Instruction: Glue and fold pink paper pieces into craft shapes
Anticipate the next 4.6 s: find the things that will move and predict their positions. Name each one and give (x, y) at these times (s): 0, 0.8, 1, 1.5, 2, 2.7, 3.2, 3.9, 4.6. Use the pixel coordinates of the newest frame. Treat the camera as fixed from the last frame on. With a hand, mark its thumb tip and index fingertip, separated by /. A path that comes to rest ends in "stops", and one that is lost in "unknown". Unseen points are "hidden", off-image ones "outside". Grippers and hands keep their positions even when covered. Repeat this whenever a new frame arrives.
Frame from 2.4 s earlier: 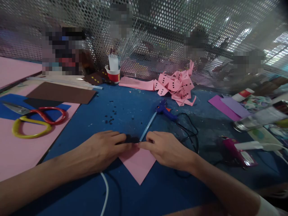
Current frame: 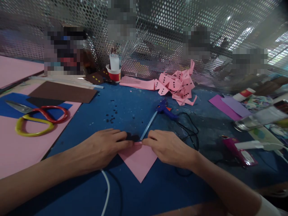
right hand: (151, 144)/(142, 144) (152, 145)/(143, 146) (153, 145)/(145, 146) (157, 144)/(150, 146) (159, 143)/(157, 148) (160, 141)/(158, 146) (162, 140)/(161, 147) (164, 138)/(159, 140) (154, 133)/(146, 128)

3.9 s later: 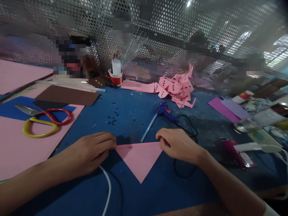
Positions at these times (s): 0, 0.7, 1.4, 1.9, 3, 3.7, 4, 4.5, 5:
folded pink paper triangle: (140, 158) (140, 158) (140, 158) (138, 159) (139, 157) (139, 156) (139, 152) (136, 151) (137, 149)
left hand: (108, 146)/(118, 150) (113, 147)/(123, 149) (115, 146)/(125, 146) (117, 146)/(124, 145) (118, 143)/(123, 145) (119, 143)/(122, 145) (117, 141)/(121, 143) (117, 139)/(120, 141) (116, 138)/(122, 138)
right hand: (164, 139)/(159, 141) (154, 135)/(146, 130) (153, 142)/(155, 144) (154, 142)/(155, 144) (161, 127)/(159, 128) (171, 116)/(170, 112) (162, 124)/(159, 122) (153, 136)/(151, 138) (154, 135)/(152, 137)

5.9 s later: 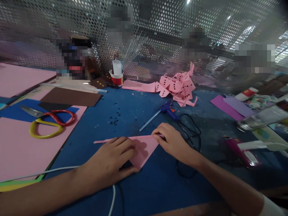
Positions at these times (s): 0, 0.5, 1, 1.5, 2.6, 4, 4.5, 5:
folded pink paper triangle: (141, 149) (141, 147) (139, 144) stops
left hand: (138, 169)/(134, 159) (138, 156)/(138, 154) (133, 154)/(137, 151) (125, 155)/(139, 150) (129, 160)/(138, 154) (131, 160)/(138, 154) (130, 159)/(136, 155) (130, 160)/(136, 157)
right hand: (156, 135)/(154, 137) (142, 165)/(145, 153) (144, 152)/(147, 152) (145, 148)/(148, 149) (146, 152)/(143, 149) (145, 152)/(143, 148) (144, 157)/(143, 156) (144, 156)/(143, 156)

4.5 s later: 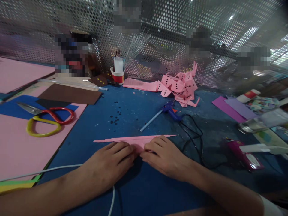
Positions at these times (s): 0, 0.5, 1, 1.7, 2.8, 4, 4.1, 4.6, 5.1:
left hand: (130, 160)/(137, 156) (130, 161)/(137, 158) (131, 160)/(138, 157) (133, 161)/(138, 157) (121, 162)/(129, 158) (127, 163)/(137, 155) (127, 163)/(139, 155) (123, 162)/(135, 156) (126, 164)/(135, 154)
right hand: (145, 158)/(143, 156) (145, 157)/(143, 157) (146, 159)/(145, 157) (146, 162)/(148, 158) (151, 162)/(154, 158) (146, 167)/(146, 157) (146, 167)/(145, 157) (149, 166)/(153, 160) (147, 166)/(145, 154)

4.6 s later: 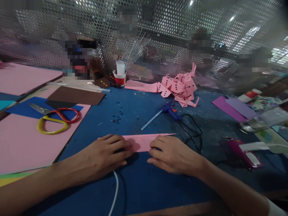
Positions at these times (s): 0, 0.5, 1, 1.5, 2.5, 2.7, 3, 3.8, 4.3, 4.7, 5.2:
folded pink paper triangle: (141, 143) (140, 143) (141, 143) (140, 145) (135, 141) (134, 141) (133, 142) (126, 137) (135, 122) (148, 127) (138, 120)
scissors with red and yellow handles: (53, 115) (53, 115) (53, 115) (53, 115) (53, 115) (53, 115) (50, 117) (93, 96) (163, 124) (171, 121) (165, 126)
left hand: (125, 158)/(136, 153) (127, 160)/(136, 151) (127, 152)/(134, 150) (123, 141)/(131, 135) (115, 139)/(123, 138) (114, 138)/(123, 135) (114, 140)/(124, 138) (113, 133)/(116, 135) (122, 124)/(123, 126) (143, 130)/(141, 132) (137, 125)/(131, 126)
right hand: (150, 162)/(153, 157) (147, 162)/(146, 151) (151, 150)/(150, 147) (157, 136)/(156, 138) (130, 131)/(125, 127) (62, 131)/(65, 127) (52, 128)/(59, 121) (70, 134)/(80, 122) (152, 133)/(156, 130) (156, 125)/(162, 125) (157, 131)/(158, 129)

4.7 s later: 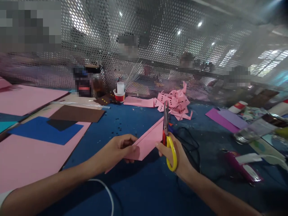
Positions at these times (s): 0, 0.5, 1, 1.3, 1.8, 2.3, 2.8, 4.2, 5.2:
folded pink paper triangle: (145, 143) (136, 136) (125, 123) (128, 124) (129, 125) (134, 132) stops
scissors with red and yellow handles: (167, 136) (162, 141) (161, 152) (161, 155) (159, 156) (158, 158) stops
left hand: (141, 147)/(139, 148) (135, 142)/(130, 143) (123, 129)/(119, 131) (125, 131)/(122, 132) (127, 133)/(123, 133) (130, 139)/(127, 139) (130, 139)/(127, 140) stops
right hand: (153, 141)/(159, 140) (155, 147)/(156, 145) (154, 162)/(158, 163) (156, 162)/(160, 165) (156, 164)/(160, 166) (153, 166)/(158, 169) (154, 166)/(158, 169) (156, 166)/(161, 171) (157, 162)/(163, 172)

